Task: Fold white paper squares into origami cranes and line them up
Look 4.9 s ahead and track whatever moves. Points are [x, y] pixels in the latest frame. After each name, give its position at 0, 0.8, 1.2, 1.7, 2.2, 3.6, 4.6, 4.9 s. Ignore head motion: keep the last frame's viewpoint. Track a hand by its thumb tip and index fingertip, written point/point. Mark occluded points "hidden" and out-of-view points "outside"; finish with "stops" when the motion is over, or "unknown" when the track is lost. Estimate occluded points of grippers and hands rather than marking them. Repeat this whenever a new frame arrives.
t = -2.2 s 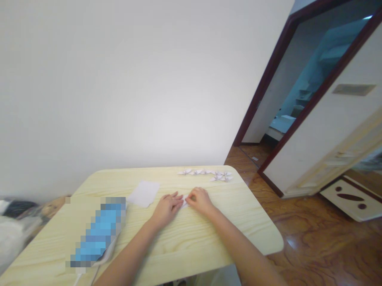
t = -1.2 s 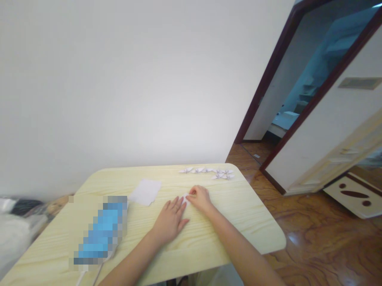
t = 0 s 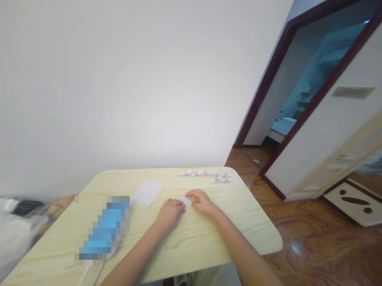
right hand: [195, 201]/[187, 197] [189, 200]/[187, 195] [190, 198]/[189, 195] [190, 200]/[187, 200] [190, 201]/[187, 203] [198, 208]/[189, 192] [193, 206]/[193, 207] [192, 205]/[193, 206]

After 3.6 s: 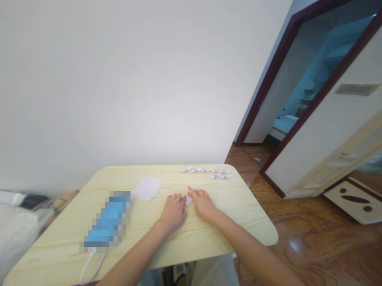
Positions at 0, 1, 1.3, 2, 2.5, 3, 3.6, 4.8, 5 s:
left hand: [183, 208]/[186, 198] [186, 203]/[190, 201] [186, 204]/[189, 200] [186, 205]/[189, 201] [184, 216]/[190, 207] [184, 222]/[189, 208] [183, 216]/[188, 208] [183, 199]/[182, 203] [182, 198]/[182, 203]
right hand: [197, 203]/[188, 188] [192, 201]/[191, 202] [191, 200]/[192, 201] [190, 200]/[193, 201] [191, 201]/[193, 201] [193, 198]/[193, 195] [191, 207]/[186, 202] [188, 196]/[187, 199] [186, 200]/[186, 198]

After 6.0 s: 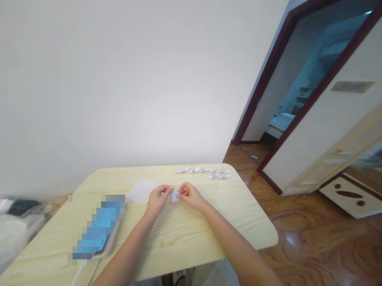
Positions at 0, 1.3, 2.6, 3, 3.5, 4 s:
partly folded white origami paper: [175, 195] [175, 189] [172, 190] [173, 190] [172, 187] [175, 188]
right hand: [178, 196]/[180, 191] [182, 188]/[179, 185] [177, 192]/[178, 194] [180, 189]/[180, 191] stops

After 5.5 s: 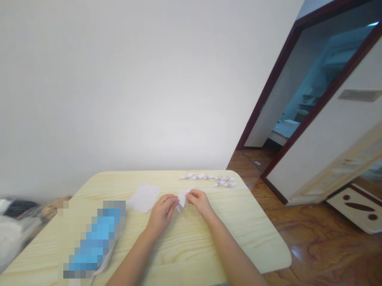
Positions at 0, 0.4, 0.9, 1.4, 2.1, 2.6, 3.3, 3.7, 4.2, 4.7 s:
partly folded white origami paper: [181, 200] [181, 196] [179, 196] [178, 204] [183, 208] [181, 211] [181, 213] [182, 212] [187, 210] [184, 207]
right hand: [186, 194]/[186, 199] [181, 201]/[178, 203] [179, 202]/[175, 201] [181, 194]/[179, 194] [183, 193]/[181, 194] [182, 196]/[180, 195] [181, 198]/[180, 200] [182, 195]/[181, 198] [185, 191]/[184, 194] [184, 194]/[182, 196]

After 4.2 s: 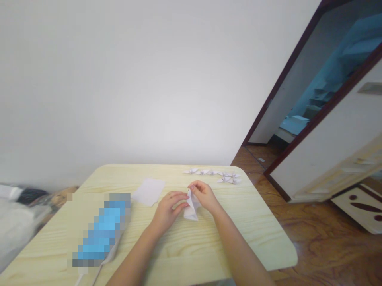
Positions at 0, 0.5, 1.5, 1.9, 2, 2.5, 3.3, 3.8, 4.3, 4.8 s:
partly folded white origami paper: [192, 206] [189, 202] [185, 204] [184, 207] [185, 209] [185, 209] [183, 196] [185, 197] [184, 199] [181, 199]
left hand: [187, 204]/[189, 199] [182, 197]/[181, 196] [181, 197]/[182, 197] [181, 199]/[182, 199] [182, 199]/[184, 198] [182, 200]/[184, 200] [180, 198]/[182, 196] [180, 197]/[181, 195] [181, 197]/[182, 197] [177, 195]/[179, 195]
right hand: [190, 186]/[189, 189] [189, 190]/[187, 191] [187, 192]/[185, 192] [185, 195]/[185, 196] [185, 196]/[185, 196] [187, 194]/[184, 196] [188, 195]/[186, 193] [189, 194]/[187, 192] [187, 196]/[186, 192] [189, 193]/[187, 194]

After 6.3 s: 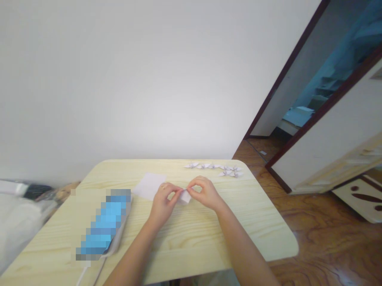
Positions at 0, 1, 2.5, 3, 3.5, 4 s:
partly folded white origami paper: [185, 196] [181, 181] [188, 205] [185, 205] [194, 199] [195, 202]
left hand: [181, 192]/[182, 192] [178, 188]/[179, 185] [185, 194]/[185, 194] [184, 193]/[184, 195] [184, 196]/[189, 192] [187, 200]/[193, 196]
right hand: [189, 189]/[188, 191] [182, 188]/[181, 190] [187, 190]/[186, 190] [187, 189]/[187, 191] [194, 181]/[194, 183] [190, 185]/[191, 187]

